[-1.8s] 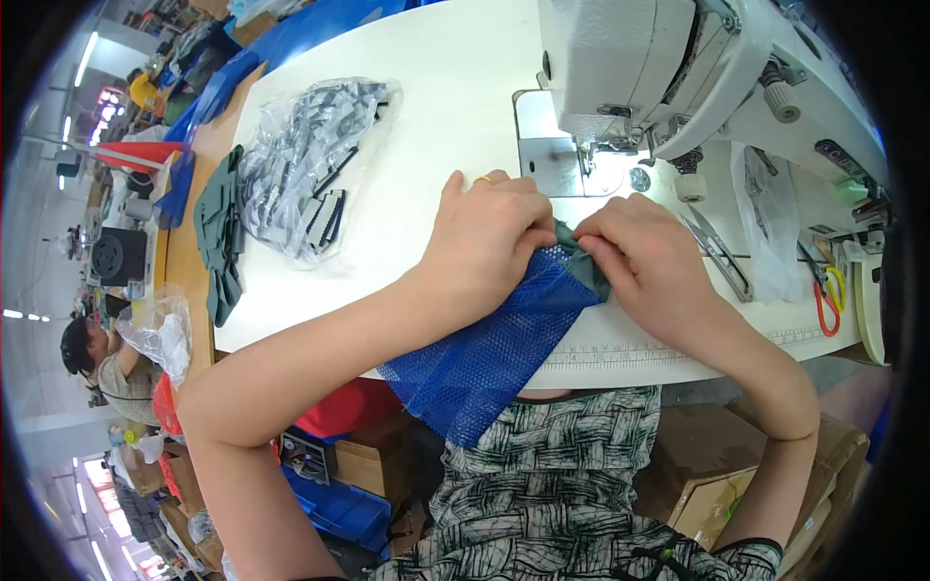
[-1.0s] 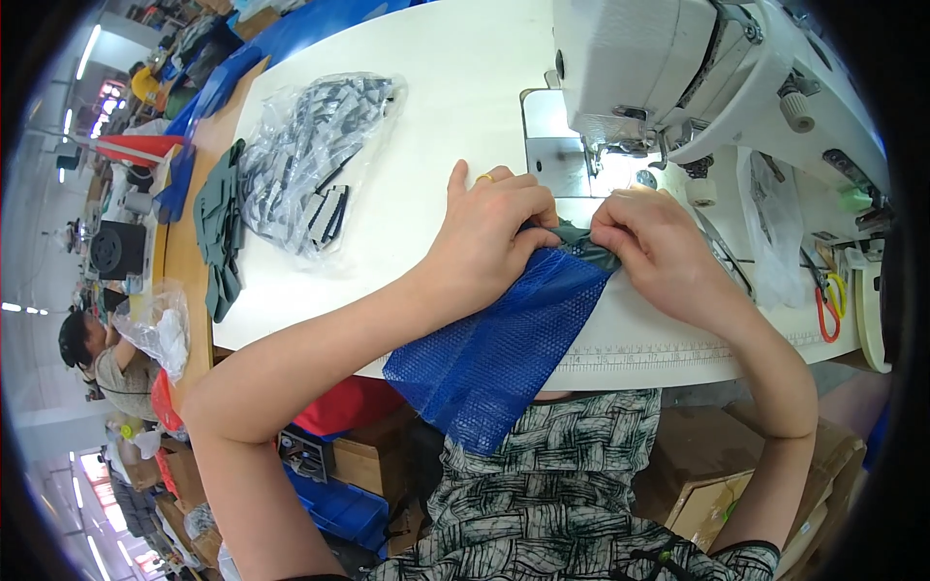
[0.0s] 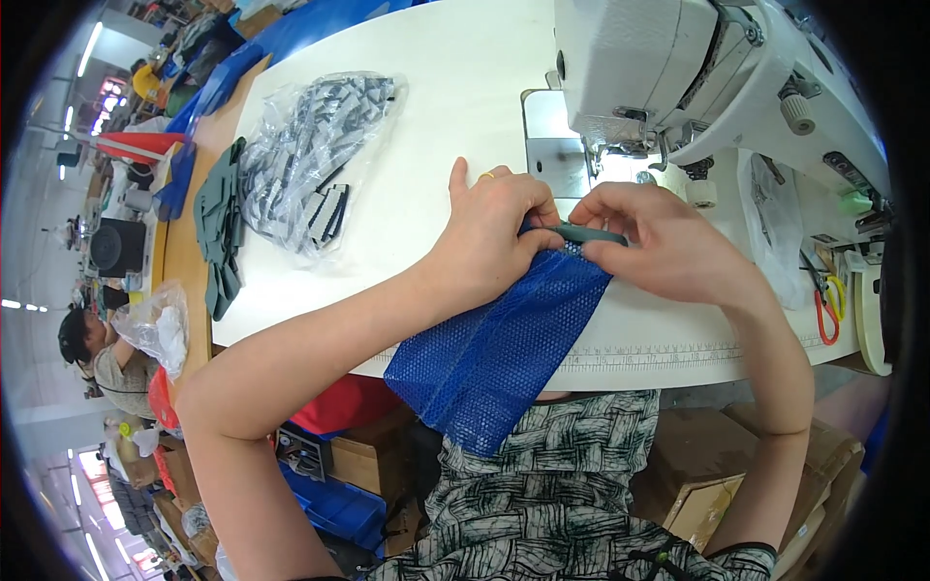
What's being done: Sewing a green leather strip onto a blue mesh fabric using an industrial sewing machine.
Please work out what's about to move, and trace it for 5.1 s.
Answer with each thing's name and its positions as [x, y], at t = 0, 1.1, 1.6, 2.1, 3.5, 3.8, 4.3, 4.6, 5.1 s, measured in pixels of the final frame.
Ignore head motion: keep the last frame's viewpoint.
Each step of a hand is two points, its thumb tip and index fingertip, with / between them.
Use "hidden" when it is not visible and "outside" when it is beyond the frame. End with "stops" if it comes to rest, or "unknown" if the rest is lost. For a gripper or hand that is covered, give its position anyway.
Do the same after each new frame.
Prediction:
blue mesh fabric with green strip edge: [501, 341] [491, 338] [481, 338] [468, 333] [457, 341] [455, 343] [452, 342] [450, 331] [446, 286]
left hand: [548, 240]/[542, 236] [538, 238]/[537, 233] [543, 243]/[542, 238] [523, 248]/[528, 252] [511, 263]/[528, 256] [493, 262]/[511, 263] [460, 283]/[489, 273] [455, 299]/[494, 277] [512, 287]/[522, 234]
right hand: [596, 247]/[599, 233] [577, 242]/[585, 240] [575, 258]/[578, 247] [593, 266]/[565, 251] [572, 295]/[568, 278] [569, 301]/[563, 285] [573, 319]/[542, 286] [571, 327]/[536, 286] [574, 312]/[551, 267]

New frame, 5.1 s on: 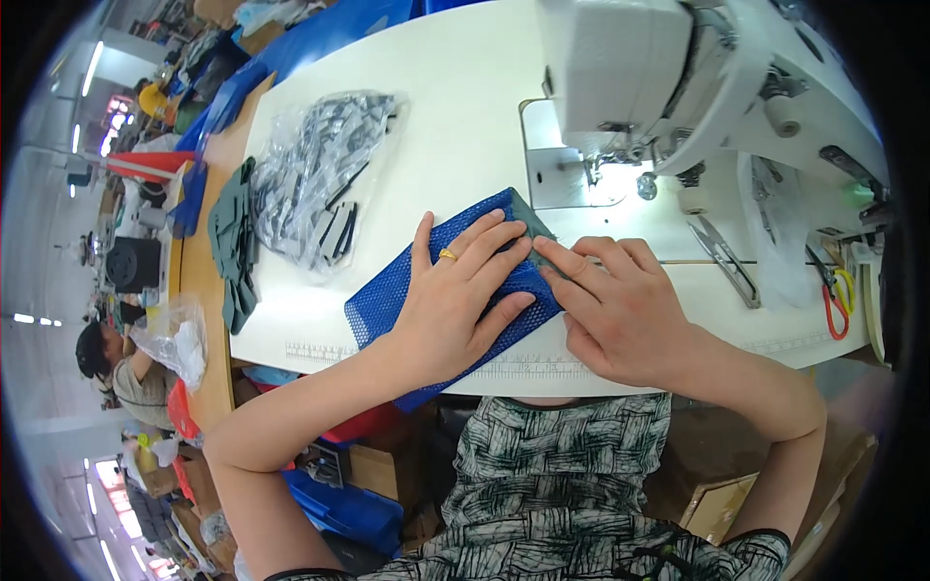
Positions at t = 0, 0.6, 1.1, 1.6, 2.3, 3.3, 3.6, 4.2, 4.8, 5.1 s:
blue mesh fabric with green strip edge: [453, 298] [505, 231] [506, 225] [504, 211] [506, 204] [501, 206] [506, 204] stops
left hand: [517, 297]/[526, 244] [583, 234]/[585, 202] [568, 218]/[576, 204] [565, 209]/[572, 195] [558, 201]/[561, 189] [575, 228]/[576, 212] stops
right hand: [579, 318]/[555, 275] [624, 279]/[619, 233] [630, 276]/[617, 237] [623, 268]/[608, 222] [624, 261]/[615, 234] [658, 235]/[657, 193] [641, 251]/[613, 205] stops

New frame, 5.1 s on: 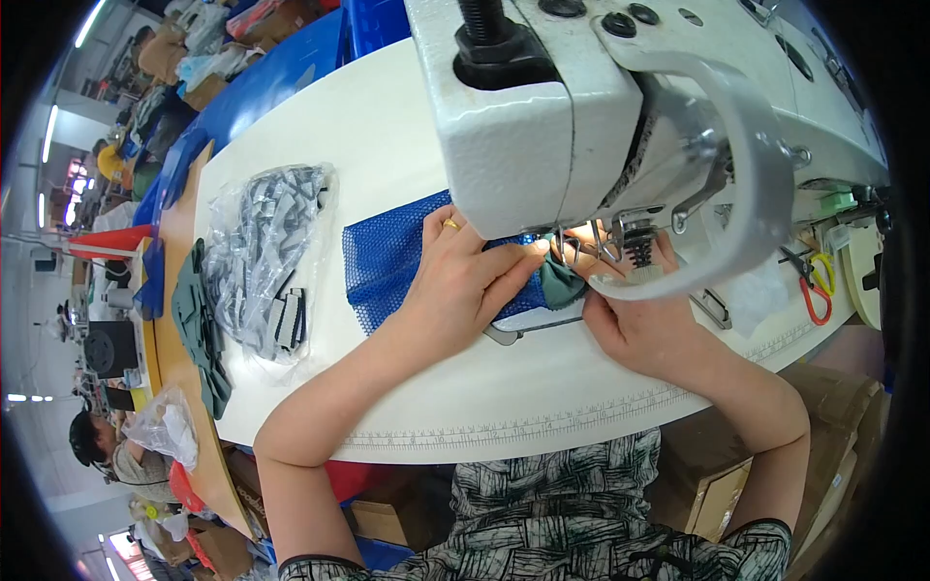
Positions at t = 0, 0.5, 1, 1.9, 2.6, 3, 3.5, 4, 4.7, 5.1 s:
blue mesh fabric with green strip edge: [448, 264] [448, 267] [437, 257] [432, 245] [442, 269] [443, 284] [432, 267] [429, 281] stops
left hand: [529, 276]/[525, 263] [542, 285]/[529, 268] [563, 320]/[569, 309] [537, 294]/[512, 284] [556, 286]/[546, 277] [521, 331]/[529, 325] [548, 259]/[517, 277] [546, 247]/[530, 260] [547, 267]/[520, 289] [554, 297]/[532, 321]
right hand: [598, 296]/[564, 246] [598, 295]/[572, 248] [600, 277]/[571, 238] [585, 296]/[573, 272] [579, 293]/[580, 273] [590, 301]/[585, 292] [592, 312]/[586, 298] [577, 326]/[570, 308] [584, 312]/[576, 290] [583, 305]/[559, 274]

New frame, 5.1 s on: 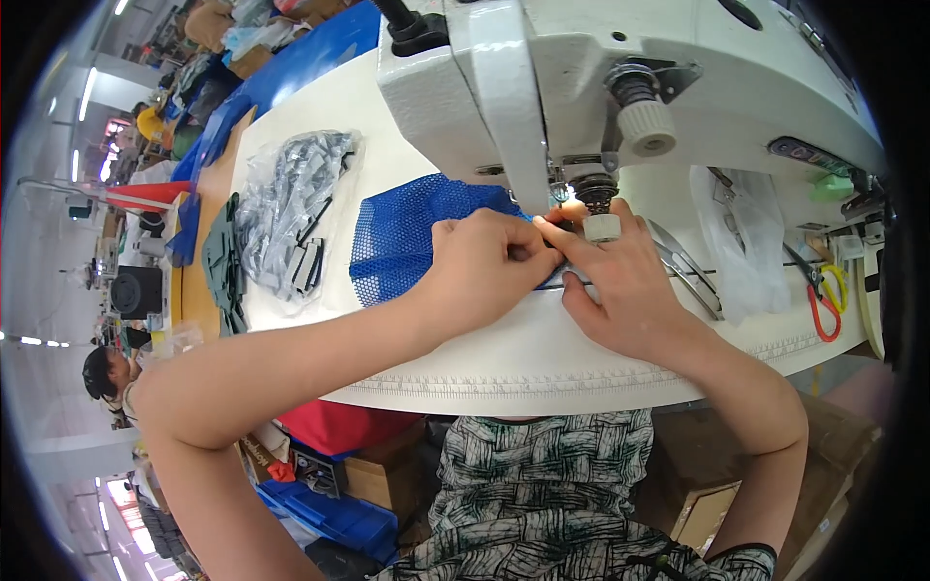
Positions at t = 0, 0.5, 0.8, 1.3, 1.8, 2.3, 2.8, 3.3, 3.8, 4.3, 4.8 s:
blue mesh fabric with green strip edge: [439, 235] [453, 236] stops
left hand: [551, 267]/[528, 288] [537, 267]/[541, 236] [542, 270]/[545, 241] [536, 269]/[539, 250] [533, 254]/[532, 238] [529, 345]/[531, 326] [525, 345]/[512, 317] [562, 251]/[542, 252] [544, 244]/[535, 255] [551, 240]/[543, 263] [546, 248]/[534, 259]
right hand: [580, 279]/[559, 246] [589, 294]/[563, 258] [592, 288]/[570, 251] [593, 290]/[569, 250] [596, 278]/[565, 238] [585, 292]/[565, 264] [577, 302]/[567, 286] [573, 300]/[561, 284] stops

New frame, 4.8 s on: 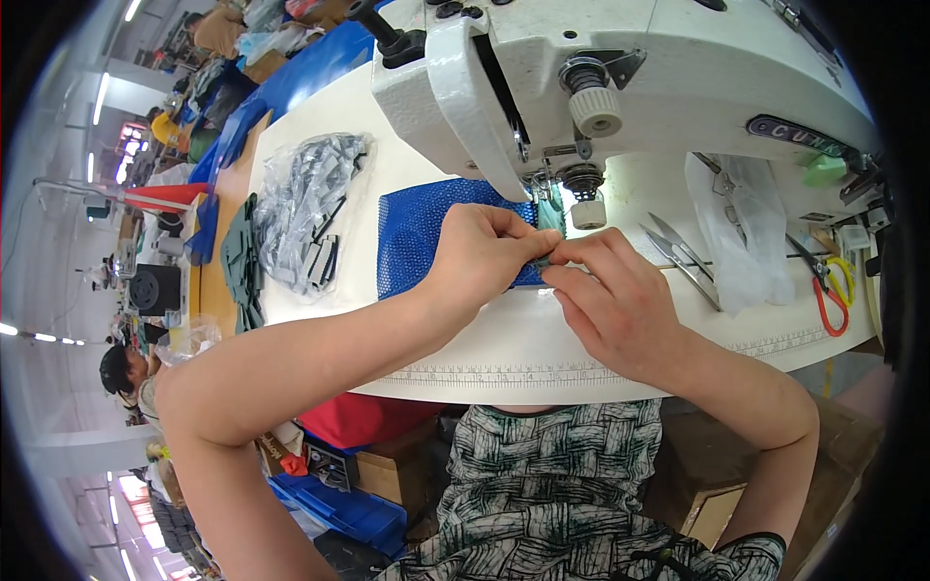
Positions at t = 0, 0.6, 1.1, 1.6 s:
left hand: [550, 242]/[539, 253] [551, 240]/[536, 274] [537, 256]/[539, 235] [541, 270]/[542, 248]
right hand: [575, 296]/[556, 273] [581, 269]/[550, 213] [590, 301]/[564, 280] [591, 272]/[561, 226]

